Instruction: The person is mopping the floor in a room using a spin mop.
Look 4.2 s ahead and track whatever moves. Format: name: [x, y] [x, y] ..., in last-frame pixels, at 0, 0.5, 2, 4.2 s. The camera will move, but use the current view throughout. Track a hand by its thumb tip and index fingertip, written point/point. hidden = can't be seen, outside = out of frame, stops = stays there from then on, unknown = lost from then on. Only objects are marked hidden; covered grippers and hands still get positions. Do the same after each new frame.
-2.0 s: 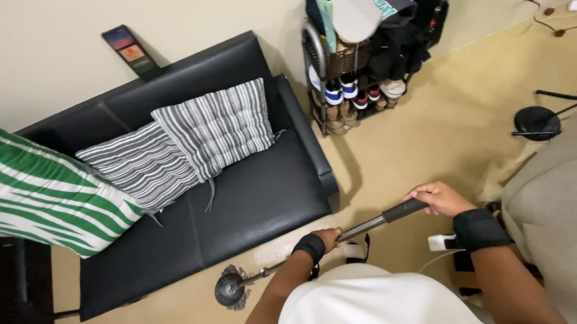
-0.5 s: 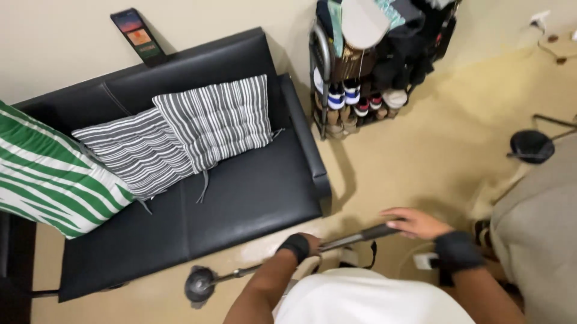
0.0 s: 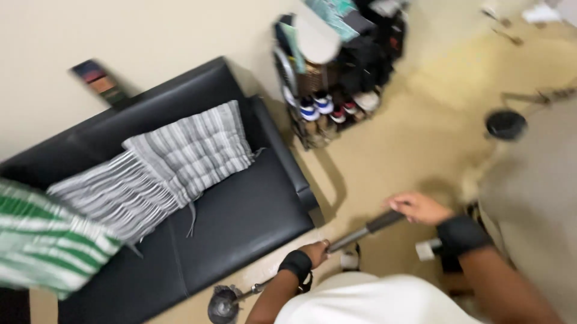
spin mop with metal handle and round gray head: [335, 246] [261, 278] [402, 242] [424, 220]
left hand: [331, 258]/[328, 250] [260, 291]/[261, 279] [392, 255]/[389, 243] [417, 235]/[410, 222]
right hand: [393, 206]/[384, 206] [301, 242]/[298, 247] [492, 223]/[478, 225] [548, 171]/[533, 175]

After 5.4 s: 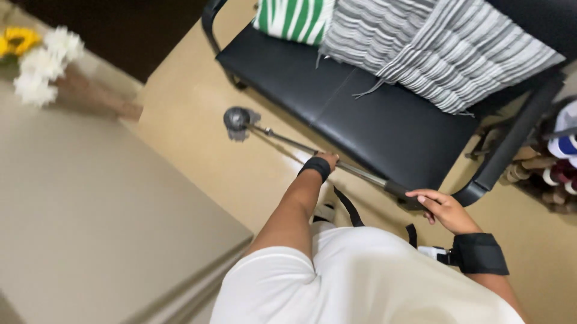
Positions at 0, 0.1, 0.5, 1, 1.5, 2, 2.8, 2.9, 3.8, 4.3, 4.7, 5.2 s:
spin mop with metal handle and round gray head: [308, 150] [309, 150] [377, 182] [439, 242] [392, 205] [383, 198] [367, 190] [385, 199] [382, 208] [347, 181] [387, 206] [431, 234]
left hand: [333, 166]/[336, 160] [333, 163]/[336, 159] [408, 191]/[406, 190] [487, 278]/[494, 277] [423, 231]/[425, 231] [452, 233]/[448, 232] [394, 209]/[398, 208] [417, 219]/[418, 219] [398, 234]/[402, 232] [360, 202]/[368, 200] [414, 241]/[419, 232] [492, 272]/[497, 266]
right hand: [421, 199]/[410, 198] [419, 198]/[409, 196] [542, 261]/[525, 253] outside outside [550, 302]/[535, 298] [516, 290]/[504, 283] [555, 313]/[541, 304] outside [445, 296]/[436, 288] outside outside

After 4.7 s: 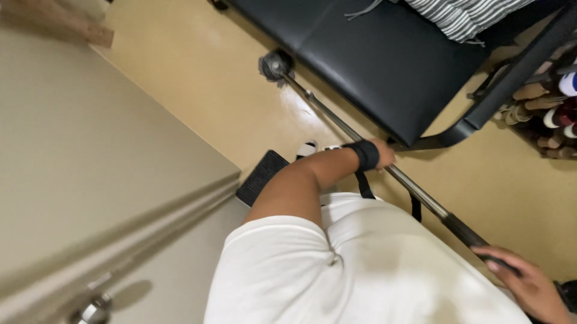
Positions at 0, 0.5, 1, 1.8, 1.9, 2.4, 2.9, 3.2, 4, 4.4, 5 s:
spin mop with metal handle and round gray head: [356, 138] [398, 167] [376, 136] [259, 90] [273, 96] [377, 168] [385, 173] [347, 146] [252, 118] [340, 149] [362, 159]
left hand: [379, 173]/[386, 164] [446, 201]/[453, 196] [414, 157]/[419, 153] [290, 100]/[296, 90] [306, 104]/[310, 98] [421, 202]/[428, 197] [428, 207]/[432, 199] [393, 170]/[397, 166] [278, 133]/[282, 130] [368, 167]/[368, 164] [406, 181]/[403, 181]
right hand: [487, 264]/[477, 254] outside outside/[572, 213] [363, 141]/[355, 133] [379, 150]/[372, 142] outside/[576, 269] outside/[572, 272] [542, 222]/[530, 217] [343, 174]/[340, 158] [477, 222]/[472, 204] [533, 250]/[518, 241]

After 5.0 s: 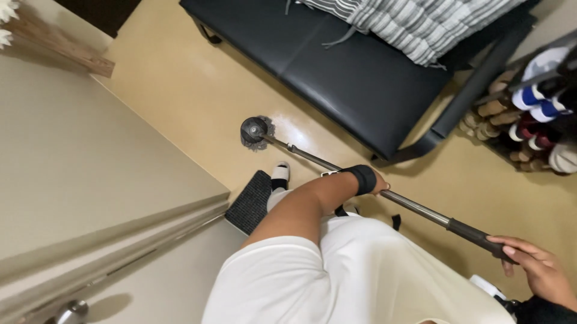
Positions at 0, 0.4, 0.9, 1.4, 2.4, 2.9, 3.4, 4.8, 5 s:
spin mop with metal handle and round gray head: [337, 169] [274, 137] [198, 103] [289, 143] [325, 161] [219, 88] [262, 116] [312, 117] [282, 107]
left hand: [382, 191]/[379, 191] [311, 158]/[315, 153] [232, 125]/[230, 117] [323, 166]/[322, 158] [362, 195]/[364, 185] [250, 115]/[254, 101] [286, 137]/[291, 129] [337, 136]/[343, 133] [305, 122]/[311, 119]
right hand: [506, 246]/[492, 240] [402, 184]/[394, 183] [266, 126]/[263, 130] [387, 182]/[378, 180] [450, 225]/[438, 222] [285, 118]/[278, 120] [353, 165]/[349, 169] [424, 189]/[415, 192] [373, 166]/[366, 166]

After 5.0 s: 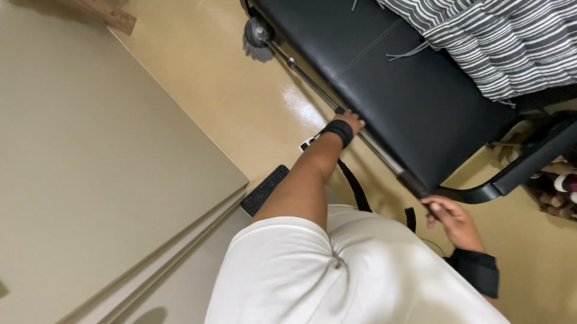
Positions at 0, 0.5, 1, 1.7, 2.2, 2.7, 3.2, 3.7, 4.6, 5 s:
spin mop with metal handle and round gray head: [338, 110] [378, 154] [427, 224] [357, 146] [326, 114] [403, 197] [409, 232] [356, 152] [388, 202] [389, 237]
left hand: [355, 129]/[360, 126] [396, 175]/[398, 173] [460, 269]/[464, 263] [374, 164]/[383, 162] [336, 133]/[347, 122] [419, 218]/[424, 215] [426, 270]/[429, 268] [349, 176]/[368, 170] [400, 224]/[397, 221] [418, 292]/[413, 290]
right hand: [435, 207]/[424, 203] [509, 274]/[496, 266] outside [485, 250]/[470, 245] [424, 198]/[414, 191] outside outside [429, 267]/[416, 261] outside/[455, 320] unknown

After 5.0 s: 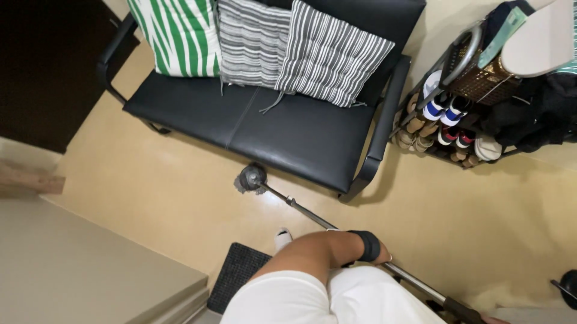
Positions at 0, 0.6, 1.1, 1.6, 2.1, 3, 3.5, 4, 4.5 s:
spin mop with metal handle and round gray head: [332, 229] [278, 204] [230, 175] [289, 204] [331, 224] [185, 165] [237, 182] [322, 218] [294, 207]
left hand: [382, 262]/[381, 264] [302, 219]/[310, 217] [251, 186]/[257, 183] [324, 218]/[327, 219] [367, 252]/[371, 251] [217, 182]/[216, 177] [282, 211]/[282, 203] [360, 248]/[359, 243] [325, 226]/[325, 221]

